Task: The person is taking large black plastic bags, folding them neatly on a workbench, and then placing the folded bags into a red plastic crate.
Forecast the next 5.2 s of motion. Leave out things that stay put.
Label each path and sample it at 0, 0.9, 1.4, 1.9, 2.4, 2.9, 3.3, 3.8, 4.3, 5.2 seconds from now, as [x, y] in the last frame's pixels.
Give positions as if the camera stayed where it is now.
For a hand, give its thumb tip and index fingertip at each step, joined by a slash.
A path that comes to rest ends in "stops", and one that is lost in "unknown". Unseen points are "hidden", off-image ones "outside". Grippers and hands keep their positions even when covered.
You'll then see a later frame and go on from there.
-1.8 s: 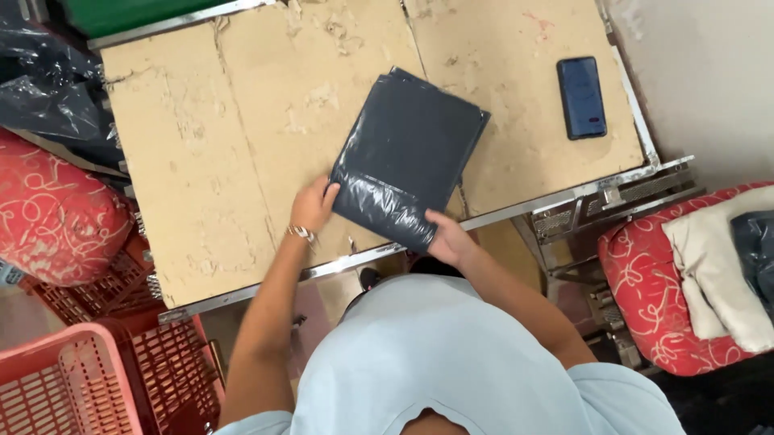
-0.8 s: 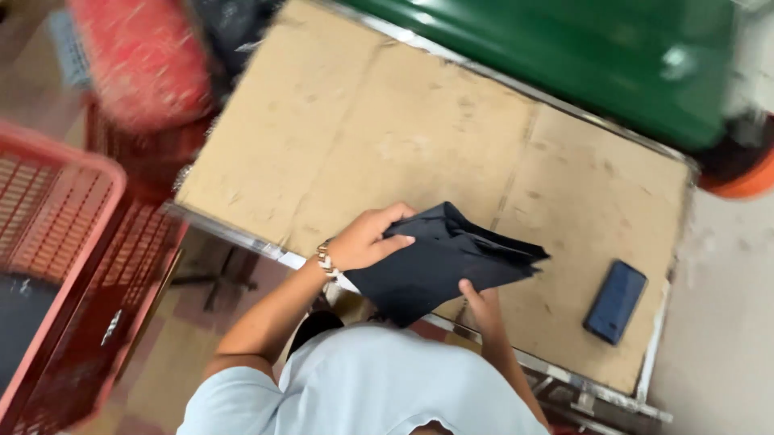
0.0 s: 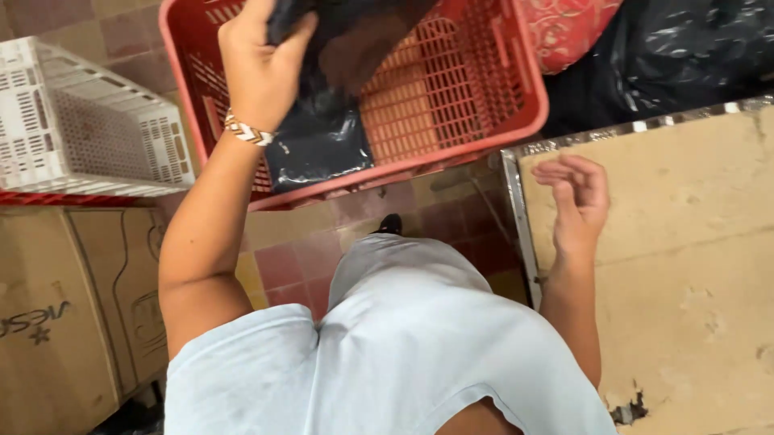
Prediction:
black plastic bag: [351, 42] [341, 121] [341, 121] [341, 121] [341, 121] [341, 121] hidden hidden hidden hidden
left hand: [309, 16]/[298, 8] [496, 262]/[492, 260] [536, 239]/[501, 237] [499, 223]/[480, 209] [508, 244]/[488, 251] [602, 268]/[638, 234] [603, 258]/[614, 225] [641, 253]/[634, 246] stops
right hand: [561, 179]/[566, 161] [540, 411]/[532, 413] outside outside outside outside [658, 418]/outside [650, 419]/outside [653, 425]/outside [654, 425]/outside

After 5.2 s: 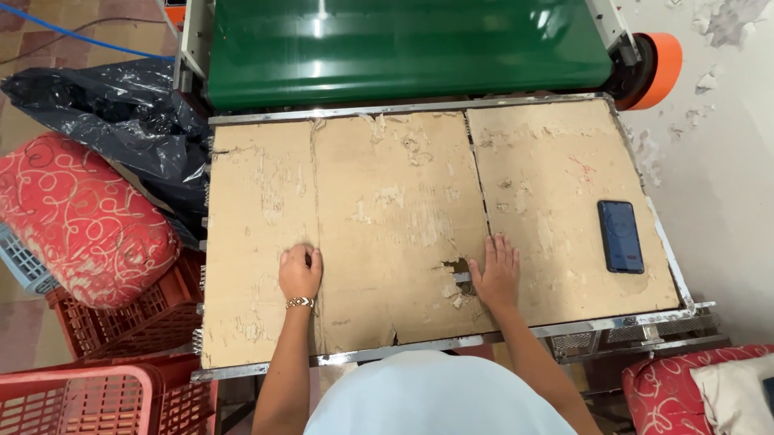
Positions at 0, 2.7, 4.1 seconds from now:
left hand: [316, 250]/[312, 256] [224, 341]/[280, 229] [294, 231]/[296, 230]
right hand: [470, 259]/[487, 238] [686, 244]/[645, 198] [535, 253]/[538, 233]

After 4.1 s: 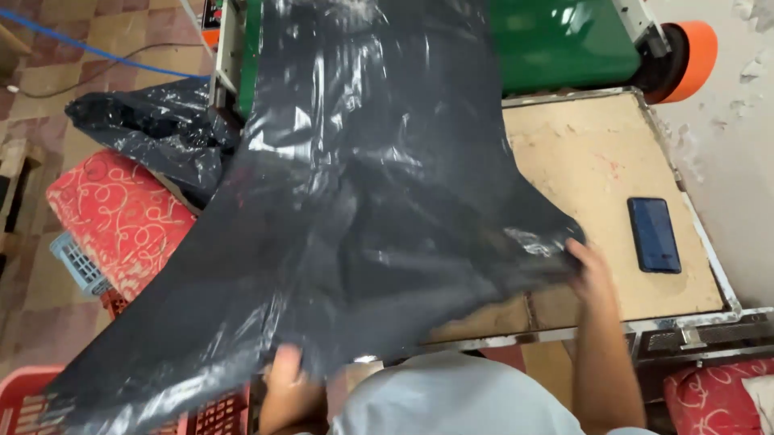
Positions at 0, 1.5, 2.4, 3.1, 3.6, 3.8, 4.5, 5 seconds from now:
black plastic bag: [357, 205] [393, 180] [398, 206] [401, 202] [402, 200] [409, 200] [409, 248] [419, 250]
left hand: [321, 235]/[323, 233] [275, 280]/[267, 285] [345, 283]/[319, 253] [396, 191]/[389, 164] [363, 151]/[365, 149] [283, 148]/[311, 152] [339, 175]/[331, 155] [293, 174]/[292, 170]
right hand: [562, 255]/[565, 234] [537, 248]/[553, 235] [487, 249]/[505, 217] [479, 127]/[503, 111] [499, 106]/[516, 86] [522, 136]/[534, 118] [457, 168]/[457, 153] [509, 150]/[510, 146]

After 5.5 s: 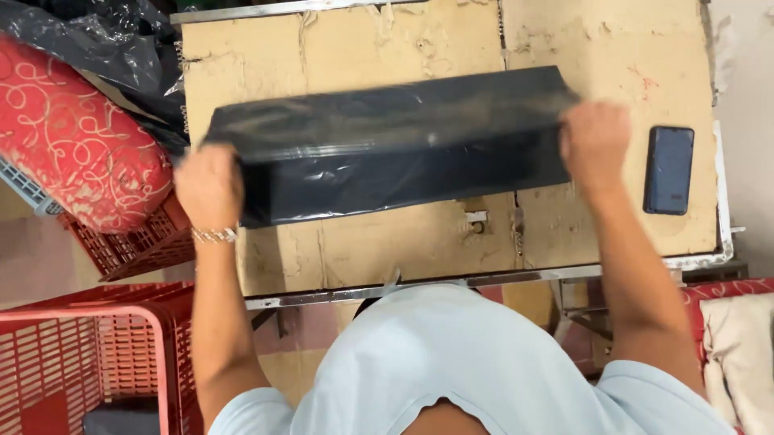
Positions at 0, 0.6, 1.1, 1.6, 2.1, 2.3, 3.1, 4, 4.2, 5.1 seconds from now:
black plastic bag: [397, 147] [392, 155] [396, 155] [393, 148] [405, 188] [428, 218] [475, 205] [477, 189] [473, 193] outside
left hand: [228, 153]/[230, 156] [382, 195]/[370, 161] [372, 160]/[359, 125] [301, 194]/[265, 163] [362, 263]/[348, 259] [391, 197]/[392, 212] [401, 185]/[390, 181] [440, 142]/[423, 122] [464, 130]/[454, 114] unknown
right hand: [568, 115]/[568, 119] [387, 193]/[390, 158] [408, 145]/[413, 107] [523, 117]/[551, 92] [372, 262]/[367, 225] [409, 258]/[409, 265] [474, 264]/[478, 240] [517, 221]/[516, 215] [513, 221]/[517, 211] outside

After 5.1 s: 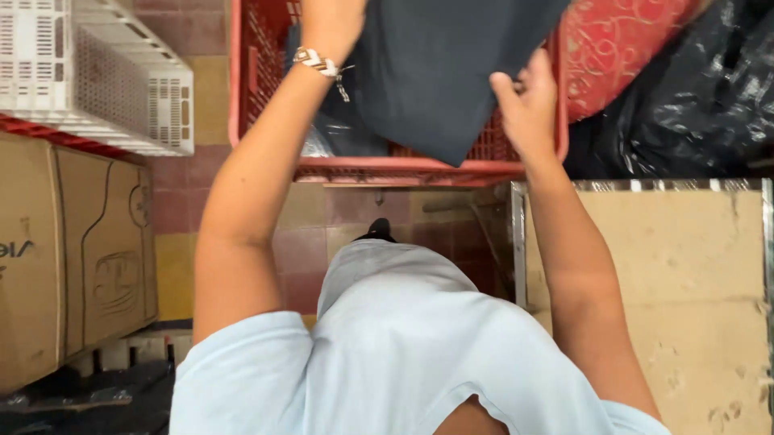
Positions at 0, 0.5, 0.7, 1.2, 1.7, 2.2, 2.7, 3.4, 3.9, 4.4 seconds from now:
black plastic bag: [450, 60] [333, 81] [333, 91] [330, 78] [323, 88] [333, 96] [411, 123] hidden hidden hidden
right hand: [496, 76]/[518, 64] [375, 97]/[382, 87] [368, 107]/[378, 94] [354, 157]/[332, 156] [350, 176]/[338, 176] [435, 160]/[424, 144] [531, 333]/[526, 317] outside outside outside

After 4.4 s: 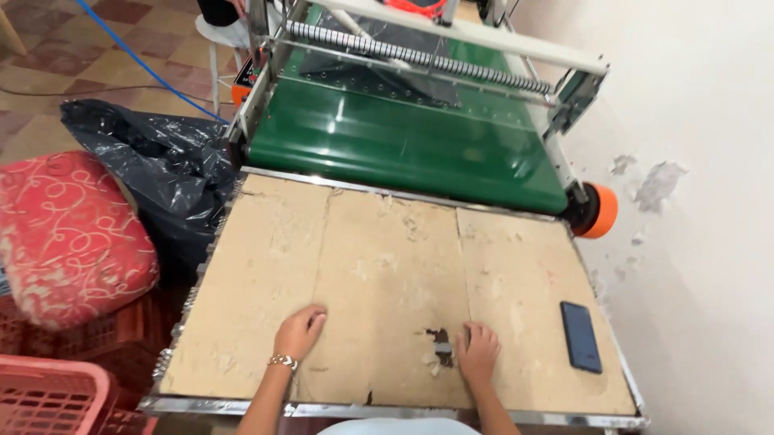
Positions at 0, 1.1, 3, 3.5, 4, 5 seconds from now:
black plastic bag: [381, 60] [381, 60] [381, 60] [381, 60] [381, 60] [374, 259]
left hand: [323, 318]/[325, 314] [326, 313]/[330, 312] [345, 289]/[344, 291] [366, 227]/[366, 230] [356, 187]/[357, 193] [363, 392]/[372, 406]

